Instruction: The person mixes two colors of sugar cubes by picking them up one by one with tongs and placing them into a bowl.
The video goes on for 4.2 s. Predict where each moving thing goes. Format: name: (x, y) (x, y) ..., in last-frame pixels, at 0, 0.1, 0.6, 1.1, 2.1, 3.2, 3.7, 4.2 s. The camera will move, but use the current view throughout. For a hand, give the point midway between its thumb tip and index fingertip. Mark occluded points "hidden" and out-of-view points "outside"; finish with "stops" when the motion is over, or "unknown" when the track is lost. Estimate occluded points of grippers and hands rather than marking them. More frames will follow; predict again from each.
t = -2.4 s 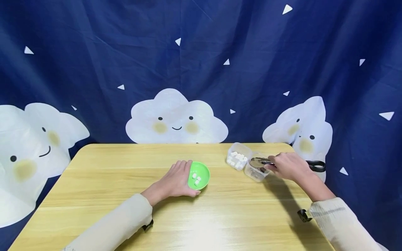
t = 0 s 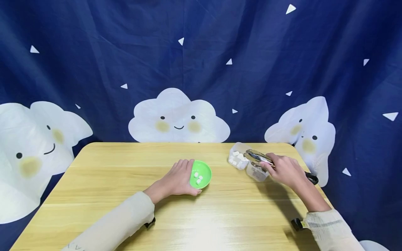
metal tongs with black handle: (279, 165) (277, 166) (269, 164) (258, 165) (243, 168) (237, 171) (235, 170) (231, 169)
right hand: (263, 161) (262, 161) (254, 161) (244, 165) (228, 168) (222, 173) (220, 172) (217, 174)

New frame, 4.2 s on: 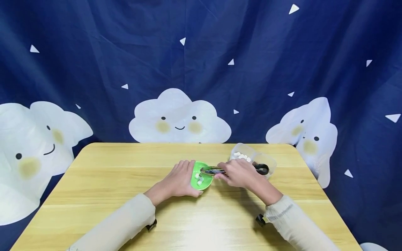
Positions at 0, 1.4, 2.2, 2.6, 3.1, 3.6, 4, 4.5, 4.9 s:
metal tongs with black handle: (233, 170) (228, 168) (229, 168) (232, 168) (236, 168) (238, 168) (240, 167) (244, 166) (250, 166)
right hand: (219, 175) (212, 177) (213, 177) (217, 176) (222, 175) (224, 174) (226, 173) (229, 171) (234, 170)

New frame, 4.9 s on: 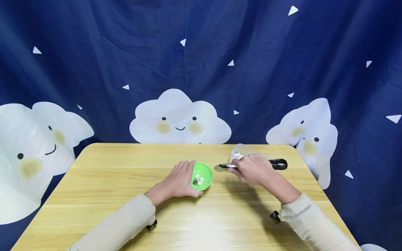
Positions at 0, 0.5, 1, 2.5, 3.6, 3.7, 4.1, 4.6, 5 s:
metal tongs with black handle: (249, 166) (256, 165) (265, 163) (289, 161) (291, 161) (291, 161) (290, 162) (286, 161) (285, 160)
right hand: (233, 170) (240, 169) (249, 168) (271, 162) (274, 164) (274, 165) (274, 169) (271, 168) (270, 168)

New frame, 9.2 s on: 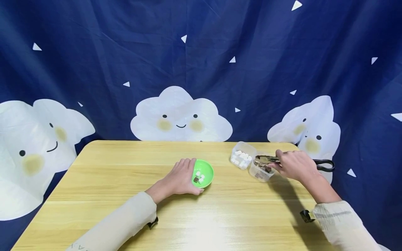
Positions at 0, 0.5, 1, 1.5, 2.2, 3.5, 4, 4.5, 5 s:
metal tongs with black handle: (293, 162) (293, 162) (288, 160) (282, 159) (269, 158) (251, 161) (244, 162) (241, 163) (237, 161)
brown sugar cube: (258, 158) (257, 155) (253, 153) (247, 154) (235, 154) (218, 158) (212, 161) (209, 161) (205, 163)
right hand: (277, 164) (276, 162) (271, 159) (266, 159) (254, 160) (235, 164) (229, 167) (226, 168) (221, 168)

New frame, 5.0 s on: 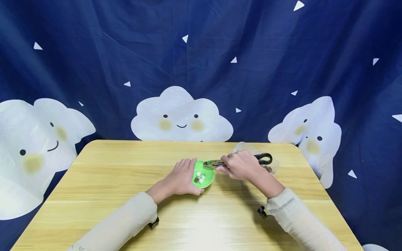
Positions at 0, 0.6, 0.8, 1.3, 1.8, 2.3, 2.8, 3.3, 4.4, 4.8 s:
metal tongs with black handle: (237, 162) (234, 161) (233, 160) (230, 159) (228, 160) (227, 161) (227, 161) (229, 160) (237, 158) (250, 155)
brown sugar cube: (206, 163) (203, 165) (203, 166) (202, 167) (203, 169) (202, 169) (202, 170) (202, 173) stops
right hand: (222, 168) (218, 168) (218, 168) (216, 169) (216, 167) (217, 167) (217, 167) (214, 170) (222, 166) (234, 160)

